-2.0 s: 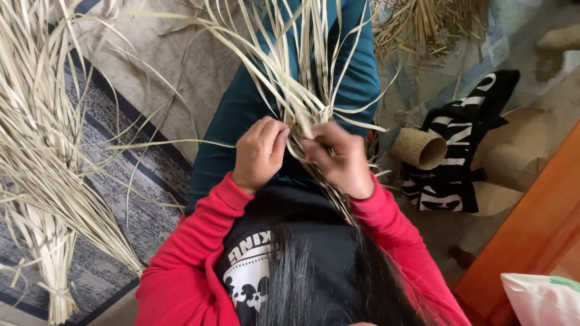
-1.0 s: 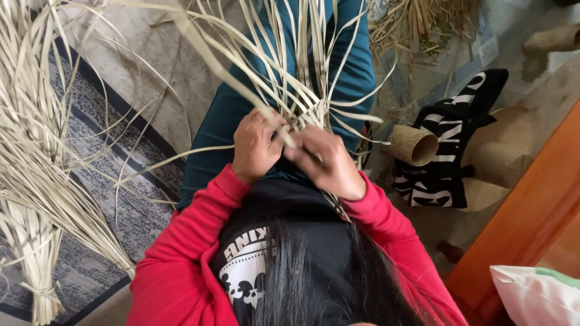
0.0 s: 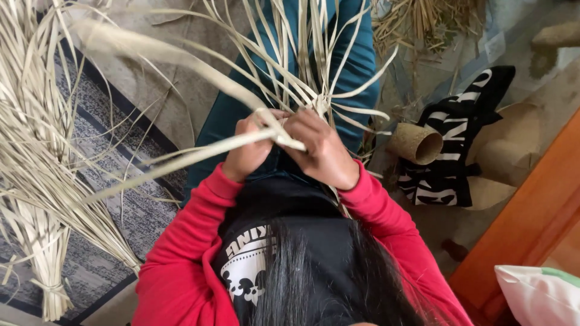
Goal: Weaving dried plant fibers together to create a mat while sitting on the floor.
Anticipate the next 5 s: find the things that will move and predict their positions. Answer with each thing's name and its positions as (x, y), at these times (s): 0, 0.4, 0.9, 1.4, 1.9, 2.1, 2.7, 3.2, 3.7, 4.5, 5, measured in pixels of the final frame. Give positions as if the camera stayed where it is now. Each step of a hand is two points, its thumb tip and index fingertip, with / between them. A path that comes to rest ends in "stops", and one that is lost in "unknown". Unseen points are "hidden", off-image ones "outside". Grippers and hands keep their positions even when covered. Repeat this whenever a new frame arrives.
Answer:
partly woven straw piece with long loose strands: (304, 113) (304, 116) (304, 110) (304, 116) (300, 105) (301, 102) (307, 113) (309, 112) (311, 94) (318, 129) (364, 146)
left hand: (282, 126)/(287, 121) (287, 117)/(284, 119) (288, 115)/(288, 116) (295, 127)/(293, 120) (299, 125)/(299, 119) (298, 122)/(292, 118) (294, 115)/(294, 115) (296, 114)/(291, 118) (289, 103)/(286, 101) outside/(228, 10) (300, 71)/(296, 75)
right hand: (278, 142)/(283, 137) (313, 133)/(312, 135) (296, 128)/(310, 136) (293, 129)/(297, 131) (292, 116)/(296, 107) (287, 112)/(288, 113) (305, 142)/(308, 140) (302, 127)/(311, 136) (314, 102)/(317, 120) (374, 135)/(404, 88) (364, 171)/(386, 110)

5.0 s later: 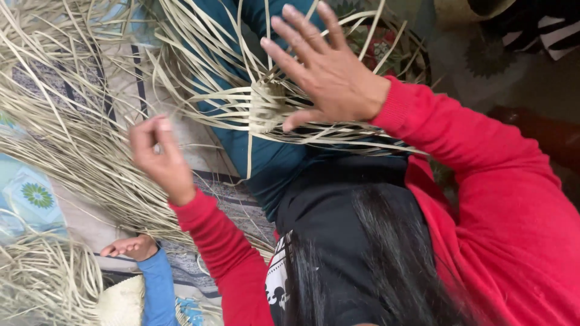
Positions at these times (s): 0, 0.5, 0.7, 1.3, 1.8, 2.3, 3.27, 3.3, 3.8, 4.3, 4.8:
partly woven straw piece with long loose strands: (267, 106) (271, 102) (270, 96) (268, 105) (275, 114) (269, 96) (249, 72) (253, 71) (273, 77) (280, 74) (280, 74)
left hand: (167, 120)/(171, 123) (267, 113)/(245, 78) (268, 116)/(242, 77) (231, 124)/(227, 118) (245, 130)/(219, 116) (263, 136)/(196, 106) (193, 34)/outside (189, 37)/outside (219, 124)/(214, 116) (268, 87)/(241, 69) (270, 76)/(247, 74)
right hand: (284, 130)/(269, 41) (294, 67)/(298, 64) (292, 58)/(290, 55) (294, 72)/(289, 71) (312, 135)/(299, 96) (331, 97)/(328, 93) (310, 64)/(286, 40) (313, 67)/(289, 43) (318, 88)/(304, 53) (318, 94)/(303, 63) (317, 95)/(301, 65)

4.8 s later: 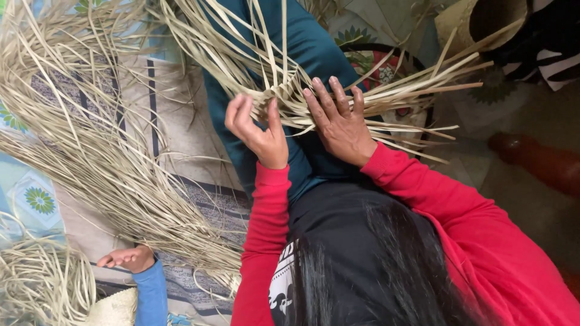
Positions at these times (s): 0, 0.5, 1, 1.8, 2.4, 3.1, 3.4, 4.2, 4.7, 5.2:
partly woven straw piece with long loose strands: (283, 97) (288, 98) (282, 102) (282, 104) (285, 106) (271, 102) (285, 93) (284, 91) (283, 89) (287, 86)
left hand: (273, 100)/(252, 97) (273, 100)/(267, 98) (265, 121)/(251, 113) (262, 122)/(252, 114) (273, 134)/(261, 125) (245, 114)/(246, 115) (225, 121)/(230, 110) (235, 129)/(222, 117) (248, 120)/(226, 110) (248, 108)/(232, 102)
right hand: (318, 117)/(304, 90) (321, 122)/(306, 92) (325, 125)/(308, 89) (326, 129)/(309, 91) (359, 124)/(336, 97) (385, 143)/(362, 102) (350, 167)/(343, 88) (338, 138)/(329, 132) (335, 141)/(325, 133) (340, 142)/(320, 124)

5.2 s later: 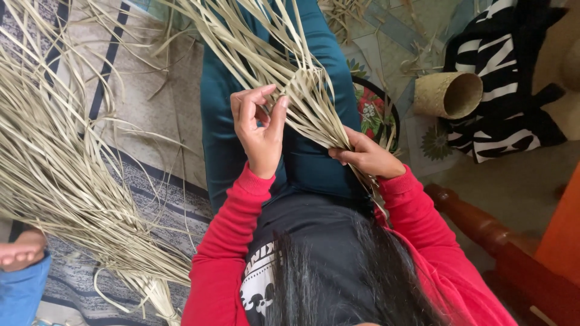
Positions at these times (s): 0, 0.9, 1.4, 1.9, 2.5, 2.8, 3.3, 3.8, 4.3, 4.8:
partly woven straw piece with long loose strands: (301, 89) (297, 107) (286, 96) (289, 98) (290, 105) (292, 103) (291, 104) (295, 109) (295, 99) (291, 89)
left hand: (287, 95)/(276, 84) (210, 80)/(234, 43) (216, 15)/(209, 8) (261, 132)/(266, 122) (289, 129)/(295, 119) (298, 125)/(302, 113) (305, 117)/(311, 105) (307, 126)/(311, 115) (292, 116)/(273, 101) (285, 99)/(278, 82)
right hand: (335, 154)/(321, 134) (353, 137)/(337, 107) (338, 156)/(330, 124) (343, 161)/(327, 129) (344, 163)/(326, 130) (345, 164)/(327, 131) (340, 165)/(324, 129) (335, 182)/(333, 132) (310, 100)/(318, 94) (290, 103)/(309, 96)

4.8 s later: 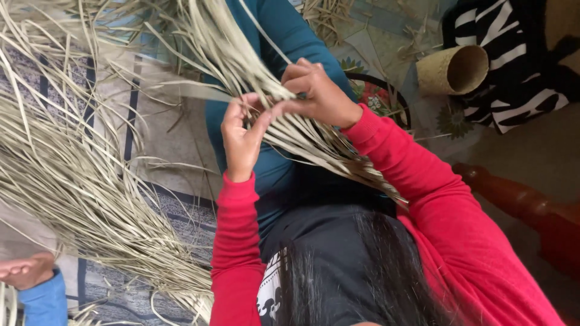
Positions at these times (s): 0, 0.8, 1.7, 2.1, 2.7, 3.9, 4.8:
partly woven straw piece with long loose strands: (270, 104) (282, 123) (259, 117) (263, 112) (257, 121) (265, 117) (264, 107)
left hand: (269, 114)/(259, 99) (107, 114)/(66, 115) (243, 102)/(232, 91) (258, 114)/(250, 89) (264, 123)/(258, 117) (265, 119)/(270, 100) (266, 86)/(272, 85)
right hand: (274, 116)/(291, 106) (321, 112)/(325, 79) (321, 175)/(306, 158) (294, 103)/(287, 90) (285, 111)/(280, 115) (301, 30)/(294, 47) (280, 104)/(278, 104)

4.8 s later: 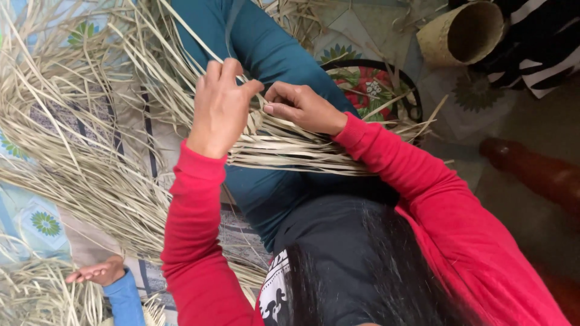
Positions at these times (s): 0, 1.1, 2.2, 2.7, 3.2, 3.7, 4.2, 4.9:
partly woven straw piece with long loose strands: (252, 113) (246, 107) (237, 112) (237, 106) (234, 118) (213, 137) (215, 156) (215, 156)
left hand: (251, 92)/(257, 91) (259, 101)/(235, 93) (230, 121)/(227, 117) (241, 129)/(227, 119) (241, 138)/(242, 129) (213, 148)/(189, 136) (173, 170)/(166, 166) (179, 144)/(167, 140)
right hand: (268, 107)/(268, 107) (276, 96)/(269, 89) (269, 98)/(273, 97) (266, 89)/(263, 87) (269, 95)/(263, 93) (275, 117)/(266, 87) (312, 120)/(292, 88) (281, 121)/(254, 101)

